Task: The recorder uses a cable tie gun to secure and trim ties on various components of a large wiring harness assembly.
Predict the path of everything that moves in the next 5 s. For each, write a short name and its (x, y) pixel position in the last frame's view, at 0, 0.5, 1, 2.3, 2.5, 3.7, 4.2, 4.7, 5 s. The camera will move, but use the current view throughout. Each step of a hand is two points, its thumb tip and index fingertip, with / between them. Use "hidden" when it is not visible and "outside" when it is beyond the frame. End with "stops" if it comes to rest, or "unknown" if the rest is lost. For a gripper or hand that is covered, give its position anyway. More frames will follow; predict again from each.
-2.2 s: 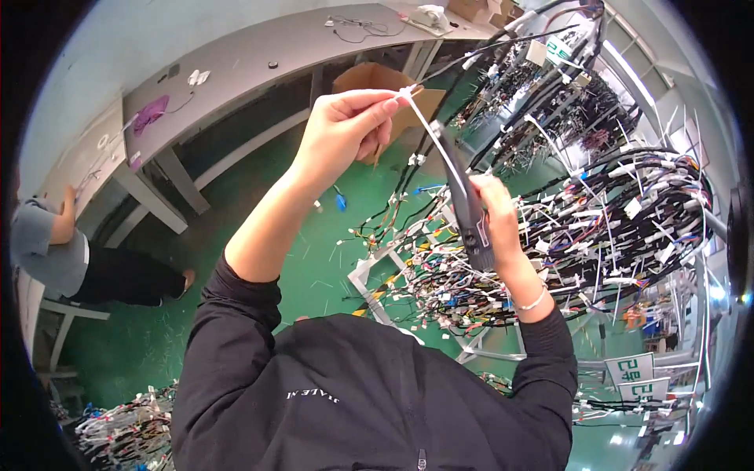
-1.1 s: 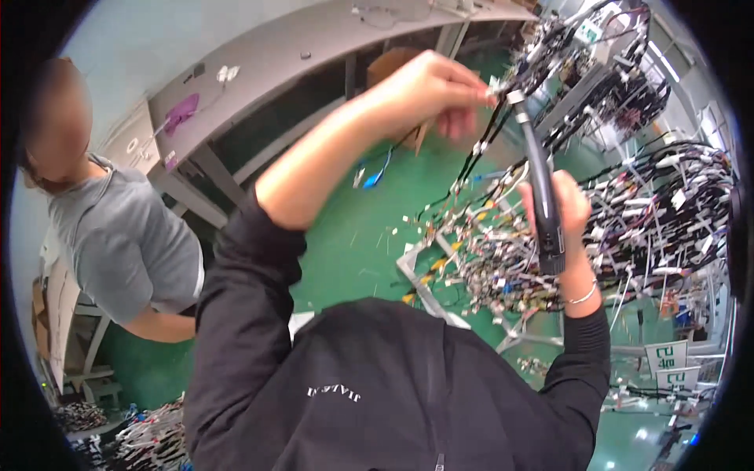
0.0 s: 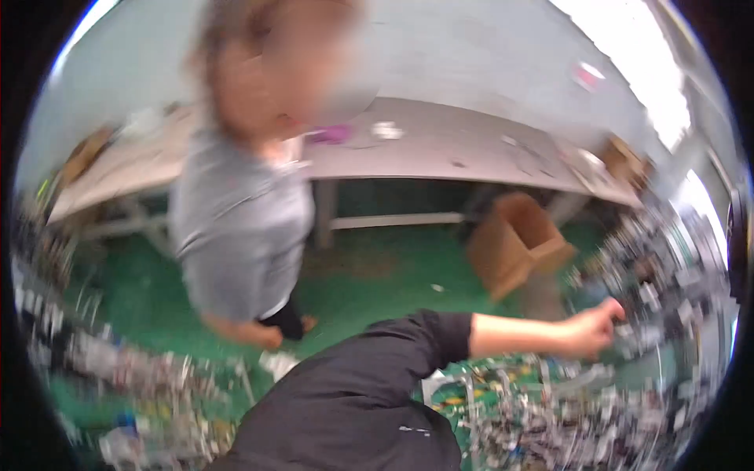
black and red cable tie gun: (582, 452) (571, 388) (560, 406) (644, 386) (650, 388) (695, 368) (698, 369) (674, 342) (626, 412)
black wiring harness with white ties: (631, 307) (642, 322) hidden (630, 279) (629, 283) (677, 275) (684, 278) (648, 252) (625, 296)
left hand: (603, 340)/(614, 323) (593, 364)/(592, 352) (573, 320)/(580, 304) (626, 293)/(630, 304) (623, 310)/(628, 310) (668, 306)/(675, 291) (670, 305)/(681, 295) (662, 280)/(670, 266) (621, 333)/(637, 305)
right hand: (643, 393)/(646, 385) (576, 388)/(585, 377) (557, 387)/(585, 379) (635, 382)/(641, 364) (638, 387)/(644, 369) (675, 375)/(686, 352) (678, 378)/(688, 353) (666, 362)/(676, 354) (628, 416)/(640, 406)

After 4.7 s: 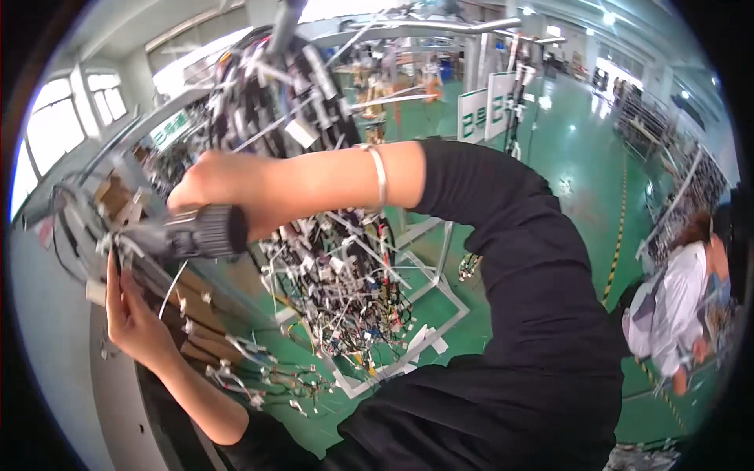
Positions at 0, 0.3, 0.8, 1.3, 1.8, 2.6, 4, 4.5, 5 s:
black and red cable tie gun: (183, 235) (296, 298) (280, 292) (269, 293) (287, 295) (291, 308) (652, 92) (266, 168) (256, 292)
black wiring harness with white ties: (124, 259) (165, 300) (163, 303) (170, 306) (178, 298) (163, 268) (162, 305) stops
black wiring harness with long white ties: hidden hidden hidden hidden hidden hidden outside (106, 302) outside
left hand: (126, 268)/(113, 250) (199, 319)/(163, 301) (197, 342)/(184, 327) (198, 337)/(185, 323) (208, 326)/(196, 307) (216, 314)/(195, 296) (139, 113)/(157, 72) unknown
right hand: (216, 236)/(205, 215) (303, 287)/(285, 273) (289, 316)/(256, 297) (275, 321)/(245, 295) (285, 309)/(273, 292) (299, 290)/(272, 277) (602, 187)/(551, 58) (244, 224)/(225, 175) (244, 324)/(228, 295)

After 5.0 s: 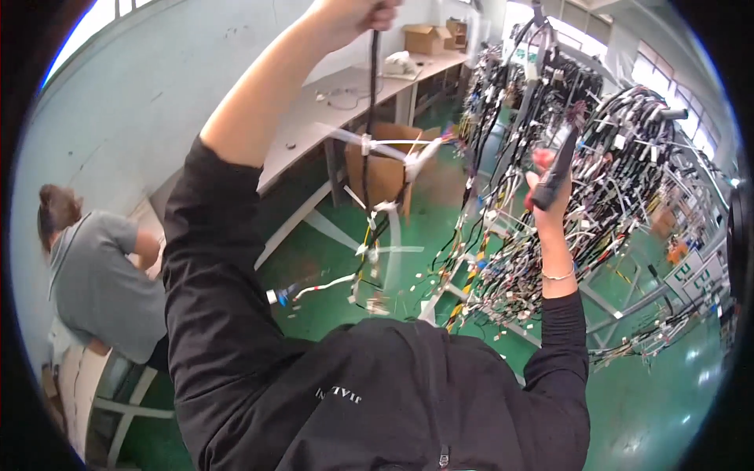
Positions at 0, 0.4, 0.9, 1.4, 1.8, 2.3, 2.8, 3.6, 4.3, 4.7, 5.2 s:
black and red cable tie gun: (557, 168) (527, 113) (592, 138) (614, 89) (628, 100) (582, 117) (543, 135) (536, 102) (521, 104) (525, 125) (488, 240)
black wiring harness with long white ties: (372, 118) (321, 142) (529, 33) (479, 47) (474, 55) (461, 39) (470, 65) (465, 51) (465, 48) (467, 53) (470, 143)
left hand: outside (411, 0)/(412, 9) outside outside outside (431, 56)/(438, 60) (454, 84)/(471, 78) (448, 70)/(467, 66) (454, 73)/(462, 57) (455, 78)/(464, 63) (417, 207)/(432, 202)
right hand: (531, 171)/(542, 153) (494, 122)/(490, 99) (551, 138)/(561, 111) (600, 93)/(589, 73) (598, 87)/(600, 76) (543, 116)/(557, 100) (519, 144)/(530, 120) (522, 122)/(523, 104) (503, 112)/(511, 98) (506, 132)/(516, 116) (490, 240)/(493, 220)

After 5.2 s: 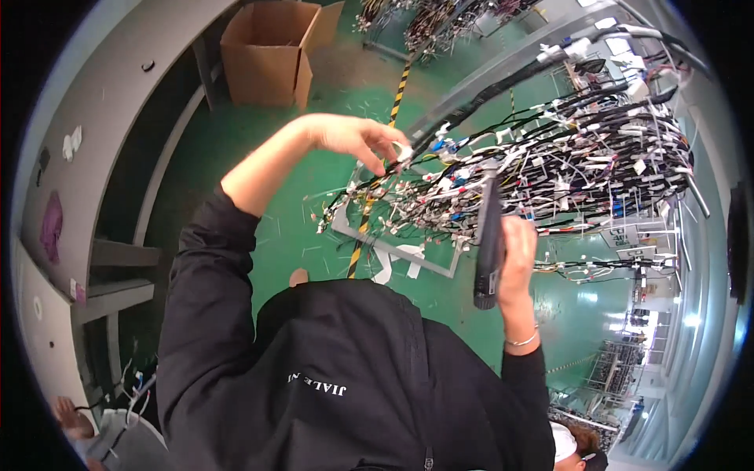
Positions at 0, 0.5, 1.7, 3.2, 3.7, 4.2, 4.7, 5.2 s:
black and red cable tie gun: (489, 241) (457, 244) (403, 285) (413, 307) (691, 90) hidden hidden (688, 216)
black wiring harness with long white ties: (483, 94) (484, 104) (358, 123) (395, 141) outside hidden (704, 309) (640, 222)
left hand: (386, 177)/(405, 165) (429, 173)/(416, 147) (291, 240)/(314, 223) (308, 264)/(301, 250) (299, 300)/(285, 276) (295, 346)/(261, 311) (530, 281)/(539, 260) (509, 291)/(508, 286)
right hand: (490, 240)/(500, 219) (451, 247)/(471, 231) (378, 293)/(378, 266) (428, 303)/(420, 292) unknown

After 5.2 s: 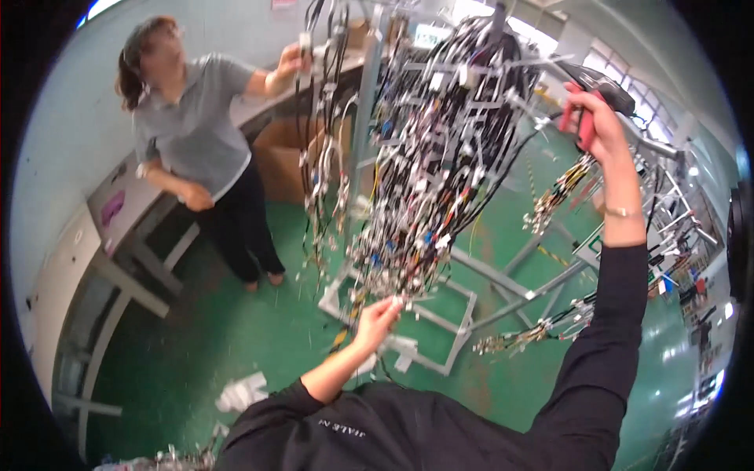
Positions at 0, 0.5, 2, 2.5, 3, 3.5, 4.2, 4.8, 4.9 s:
black and red cable tie gun: (593, 92) (460, 333) (445, 319) (441, 327) (432, 336) (490, 343) (630, 267) (642, 244) (642, 244)
black wiring harness with long white ties: (518, 147) (435, 220) (452, 200) (457, 206) (454, 210) (543, 152) (621, 180) stops
left hand: (400, 303)/(405, 302) (359, 297)/(378, 296) (381, 290)/(381, 265) (379, 291)/(380, 268) (373, 287)/(376, 263) (388, 288)/(389, 270) (615, 206)/(611, 196) (607, 206)/(602, 190) (605, 205)/(601, 191)
right hand: (579, 100)/(568, 88) (450, 333)/(444, 320) (433, 325)/(432, 313) (425, 338)/(429, 318) (418, 341)/(426, 325) (494, 341)/(504, 331) (612, 269)/(622, 254) (627, 254)/(630, 233) (627, 255)/(629, 234)

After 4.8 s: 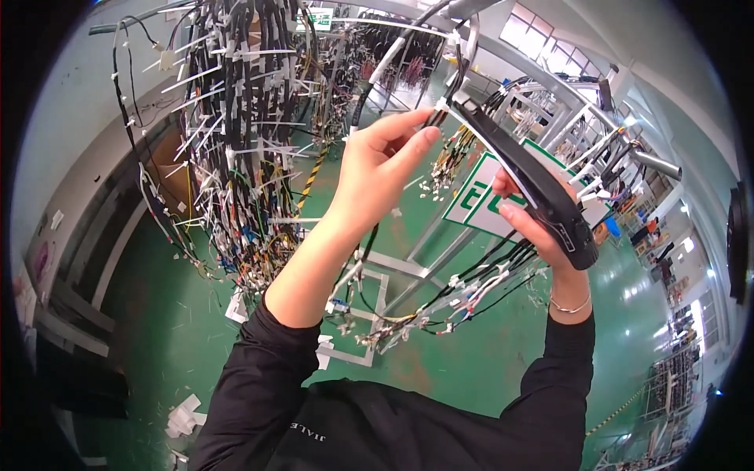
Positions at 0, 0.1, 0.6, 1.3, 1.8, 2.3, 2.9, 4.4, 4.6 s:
black and red cable tie gun: (533, 186) (533, 186) (536, 189) (494, 274) (438, 240) (424, 276) (431, 288) (460, 316) (388, 367)
black wiring harness with long white ties: (454, 88) (451, 84) (452, 83) (406, 148) (396, 140) (383, 149) (403, 150) (398, 55) (410, 32)
left hand: (434, 134)/(427, 114) (430, 133)/(425, 115) (430, 125)/(428, 108) (386, 211)/(400, 183) (339, 215)/(339, 201) (334, 216)/(342, 204) (350, 227)/(352, 208) (362, 162)/(367, 142) (435, 94)/(424, 74)
right hand: (505, 208)/(504, 172) (505, 211)/(503, 174) (516, 203)/(515, 173) (494, 271)/(501, 246) (431, 253)/(432, 229) (416, 281)/(416, 252) (418, 287)/(431, 277) (429, 361)/(422, 324) (379, 373)/(361, 330)

